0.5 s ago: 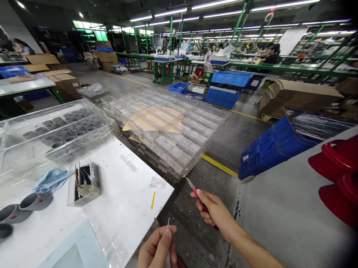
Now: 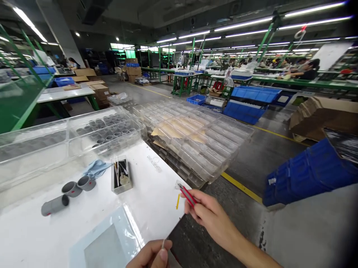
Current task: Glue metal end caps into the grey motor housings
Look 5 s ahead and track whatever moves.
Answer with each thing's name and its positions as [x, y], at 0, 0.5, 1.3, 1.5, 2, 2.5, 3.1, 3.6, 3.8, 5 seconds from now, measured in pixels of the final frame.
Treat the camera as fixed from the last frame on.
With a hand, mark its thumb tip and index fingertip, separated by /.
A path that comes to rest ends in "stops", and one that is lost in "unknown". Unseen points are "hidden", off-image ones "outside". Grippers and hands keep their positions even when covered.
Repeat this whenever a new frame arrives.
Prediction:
red utility knife: [187, 195] [132, 166] stops
white glue bottle: hidden outside [140, 234] [156, 224] [134, 246] [127, 249] [123, 247] [123, 246] [124, 246] [127, 241]
grey motor housing: [55, 205] [55, 205] [58, 220] outside outside outside outside outside outside outside
right hand: [191, 204]/[181, 204] [127, 221]/[124, 207] [130, 243]/[133, 226] [141, 229]/[144, 221] [129, 251]/[122, 245] [114, 260]/[111, 264] [113, 247]/[109, 263] [112, 249]/[108, 265] [111, 251]/[110, 264] [119, 238]/[114, 254]

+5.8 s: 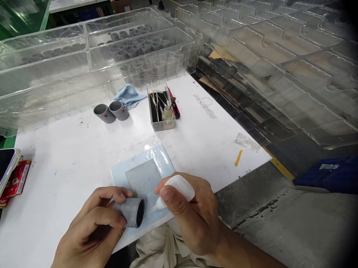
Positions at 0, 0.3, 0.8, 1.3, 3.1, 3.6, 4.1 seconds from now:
white glue bottle: [177, 191] [178, 190] [178, 187] [179, 188] [187, 184] [189, 186] [203, 188]
grey motor housing: [130, 212] [130, 212] [130, 212] [130, 211] [129, 219] [121, 212] [113, 205]
left hand: [120, 212]/[125, 230] [118, 214]/[124, 231] [118, 213]/[123, 229] [118, 215]/[122, 228] [121, 223]/[124, 206] unknown
right hand: [160, 192]/[158, 199] [161, 189]/[158, 198] [164, 183]/[161, 194] [166, 184]/[161, 194] [180, 180]/[167, 186] [181, 181]/[168, 189] [207, 182]/[181, 186]

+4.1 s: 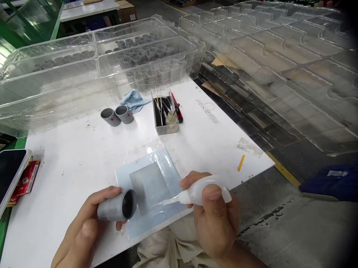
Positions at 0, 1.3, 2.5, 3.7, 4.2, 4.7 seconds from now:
white glue bottle: [206, 191] [189, 191] [188, 187] stops
grey motor housing: [117, 206] [126, 210] [126, 213] [127, 216] stops
left hand: [107, 212]/[118, 193] [129, 215]/[126, 194] [126, 220]/[125, 196] [122, 223]/[124, 197] stops
right hand: [210, 186]/[185, 189] [185, 186]/[168, 196] [183, 180]/[168, 189] stops

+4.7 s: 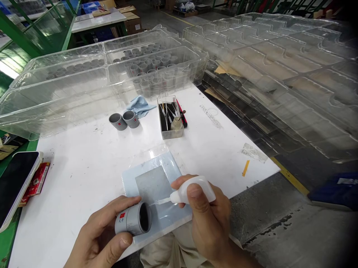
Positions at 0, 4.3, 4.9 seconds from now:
white glue bottle: [194, 191] [194, 114] [194, 114]
right hand: [191, 186]/[175, 193] [218, 181]/[198, 175] [219, 162]/[209, 160]

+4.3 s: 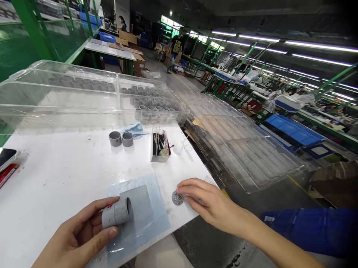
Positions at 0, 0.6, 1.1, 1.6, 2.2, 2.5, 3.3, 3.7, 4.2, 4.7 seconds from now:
round metal end cap: [177, 198] [179, 198] [180, 195] [180, 195] [140, 215] [141, 213] [135, 217] [133, 218] stops
right hand: [188, 199]/[175, 193] [190, 184]/[184, 182] [182, 200]/[178, 191] [184, 198]/[177, 196] [144, 218]/[143, 210] [145, 216]/[144, 208] [141, 221]/[139, 215] [140, 224]/[136, 216] stops

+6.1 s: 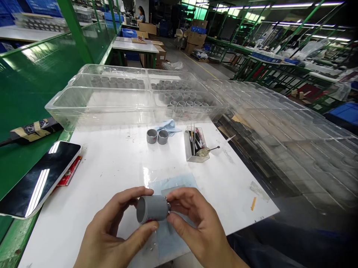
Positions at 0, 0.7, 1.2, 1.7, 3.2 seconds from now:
grey motor housing: [152, 209] [159, 216] [159, 214] [158, 212] [164, 234]
round metal end cap: [167, 208] [158, 218] [158, 216] [158, 214] hidden
thin metal pick tool: [213, 149] [213, 149] [208, 148] [180, 214] [216, 225]
left hand: [155, 220]/[146, 193] [166, 225]/[163, 200] [164, 222]/[163, 204] [164, 221]/[162, 200] [165, 237]/[174, 219]
right hand: [171, 215]/[171, 199] [209, 178]/[208, 167] [216, 143]/[215, 148] [189, 214]/[183, 214] [230, 219]/[231, 220]

